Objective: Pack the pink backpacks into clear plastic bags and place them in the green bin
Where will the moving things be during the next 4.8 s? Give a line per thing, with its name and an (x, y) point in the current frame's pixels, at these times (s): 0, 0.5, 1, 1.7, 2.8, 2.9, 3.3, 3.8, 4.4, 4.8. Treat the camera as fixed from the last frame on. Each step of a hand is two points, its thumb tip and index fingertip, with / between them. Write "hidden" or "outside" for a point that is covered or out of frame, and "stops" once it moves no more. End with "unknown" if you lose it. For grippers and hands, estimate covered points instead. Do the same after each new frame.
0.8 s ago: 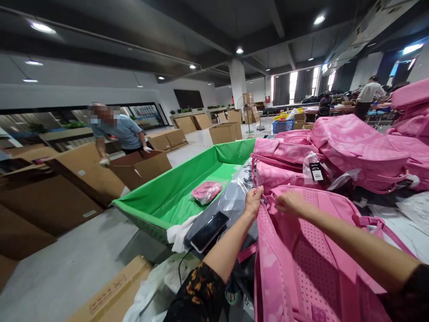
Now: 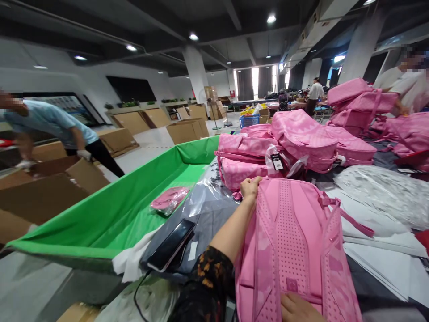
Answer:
pink camouflage backpack: (293, 255) (293, 247) (291, 241) (291, 242) (286, 248) (287, 244) (285, 239) (295, 273) (288, 249) (291, 241)
left hand: (258, 178)/(256, 185) (290, 185)/(288, 176) (289, 188)/(287, 182) (290, 186)/(286, 183) outside unknown

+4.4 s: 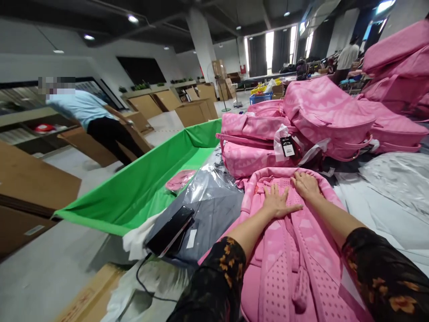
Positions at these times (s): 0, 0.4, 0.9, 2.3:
pink camouflage backpack: (295, 246) (299, 237) (299, 233) (289, 213)
left hand: (302, 205)/(287, 188) (294, 199)/(283, 183) (285, 195)/(283, 192) (285, 191)/(285, 189)
right hand: (293, 179)/(295, 178) (311, 178)/(309, 172) (284, 179)/(278, 178) (289, 209)/(280, 205)

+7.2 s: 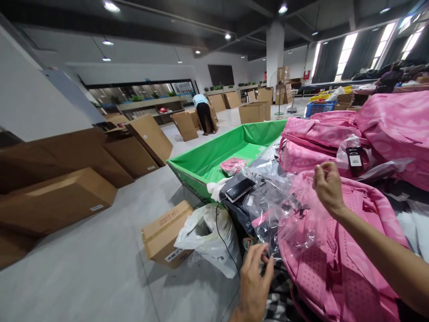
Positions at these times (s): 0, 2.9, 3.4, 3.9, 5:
pink camouflage backpack: (345, 246) (339, 258) (354, 243) (369, 228) (362, 231)
clear plastic bag: (285, 213) (342, 245) (355, 243) (369, 240) (360, 254)
left hand: (273, 253)/(271, 245) (265, 238)/(265, 233) unknown

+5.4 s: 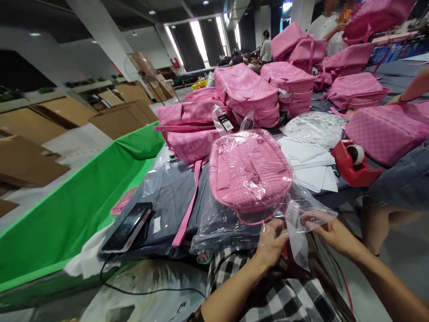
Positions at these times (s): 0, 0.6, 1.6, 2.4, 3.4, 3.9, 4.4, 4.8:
clear plastic bag: (252, 190) (250, 193) (248, 189) (252, 189) (252, 186) (260, 192) (258, 197) (255, 198)
left hand: (288, 230)/(288, 234) (300, 229)/(299, 238) unknown
right hand: (306, 226)/(301, 224) (326, 263)/(318, 244) (316, 259)/(303, 241) (335, 267)/(320, 252) (328, 215)/(327, 205) unknown

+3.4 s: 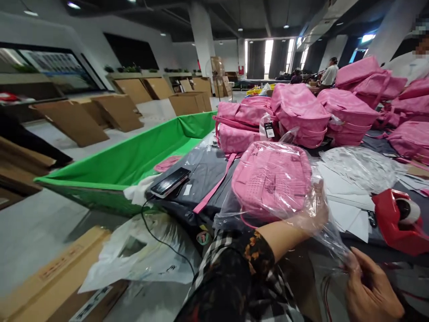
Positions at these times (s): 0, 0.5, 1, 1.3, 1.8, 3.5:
clear plastic bag: (276, 194) (280, 204) (277, 207) (274, 206) (278, 211) (276, 203)

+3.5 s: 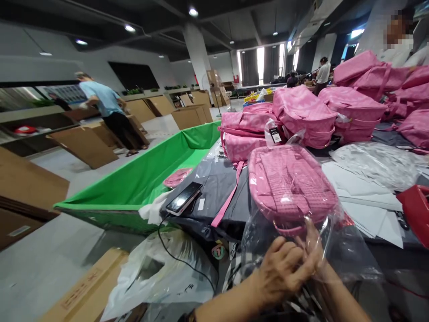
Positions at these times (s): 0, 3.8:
clear plastic bag: (296, 210) (283, 207)
left hand: (307, 267)/(311, 252) (218, 267)/(224, 259)
right hand: (305, 221)/(295, 223) (365, 246)/(359, 242)

